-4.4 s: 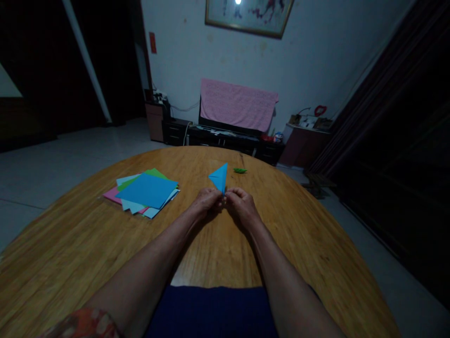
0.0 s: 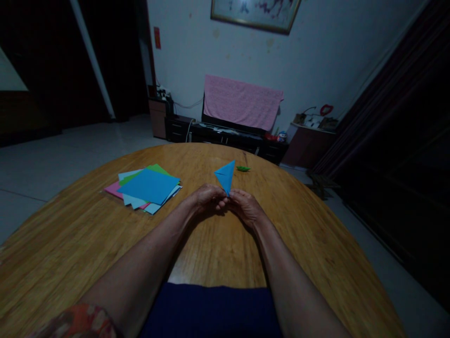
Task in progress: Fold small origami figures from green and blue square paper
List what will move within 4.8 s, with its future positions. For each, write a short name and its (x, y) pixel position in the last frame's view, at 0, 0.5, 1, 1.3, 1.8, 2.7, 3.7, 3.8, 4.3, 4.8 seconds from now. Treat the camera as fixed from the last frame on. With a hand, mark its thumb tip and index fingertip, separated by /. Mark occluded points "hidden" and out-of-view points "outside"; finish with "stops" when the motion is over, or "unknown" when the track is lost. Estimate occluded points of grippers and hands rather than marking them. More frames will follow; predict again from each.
folded blue origami paper: (226, 176) (223, 174) (222, 175) (222, 175) (224, 175) (228, 181) (234, 182) (234, 182) (238, 181) (240, 180)
right hand: (229, 193)/(229, 195) (227, 192)/(227, 194) (227, 193)/(227, 196) (227, 193)/(227, 195) (227, 194)/(226, 197) (231, 189)/(230, 193) (237, 184)/(239, 189) (236, 185)/(238, 189) (231, 188)/(234, 192) (229, 191)/(232, 193)

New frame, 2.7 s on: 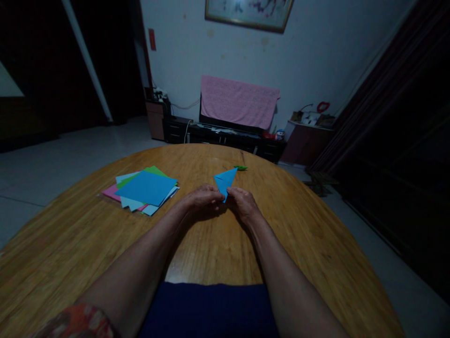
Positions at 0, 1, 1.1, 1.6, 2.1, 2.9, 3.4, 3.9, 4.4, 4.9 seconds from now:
folded blue origami paper: (225, 180) (231, 182) (230, 182) (234, 180) (236, 179) (242, 179) (242, 178) (243, 181) (243, 181) (240, 181)
left hand: (223, 199)/(217, 203) (224, 198)/(219, 203) (223, 198)/(219, 202) (223, 197)/(218, 203) (224, 195)/(218, 201) (223, 188)/(220, 190) (226, 192)/(225, 193) (226, 196)/(224, 198) (229, 196)/(224, 198) (225, 198)/(223, 198)
right hand: (228, 188)/(227, 193) (233, 183)/(235, 188) (232, 184)/(235, 188) (228, 187)/(231, 192) (225, 190)/(229, 193) (227, 189)/(230, 191) (227, 188)/(231, 190) (227, 191)/(231, 191) (229, 194)/(233, 191) (227, 195)/(229, 191)

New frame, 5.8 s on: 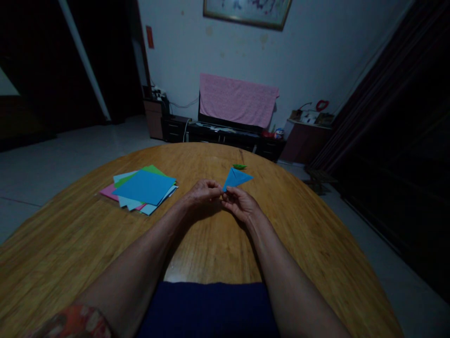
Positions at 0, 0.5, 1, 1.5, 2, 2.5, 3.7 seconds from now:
folded blue origami paper: (236, 177) (235, 178) (235, 179) (234, 180) (233, 180) (230, 181) (227, 180)

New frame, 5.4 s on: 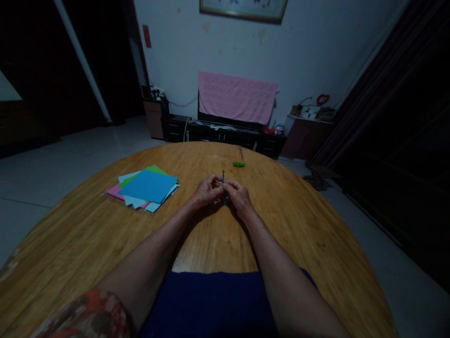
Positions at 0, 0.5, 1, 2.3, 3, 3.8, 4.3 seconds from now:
folded blue origami paper: (224, 187) (224, 186) (224, 182) (222, 185) (215, 179) (213, 177) hidden
left hand: (228, 189)/(224, 183) (229, 186)/(223, 180) (228, 183)/(225, 173) (218, 190)/(225, 181) (217, 184)/(219, 181) (213, 182)/(216, 176) unknown

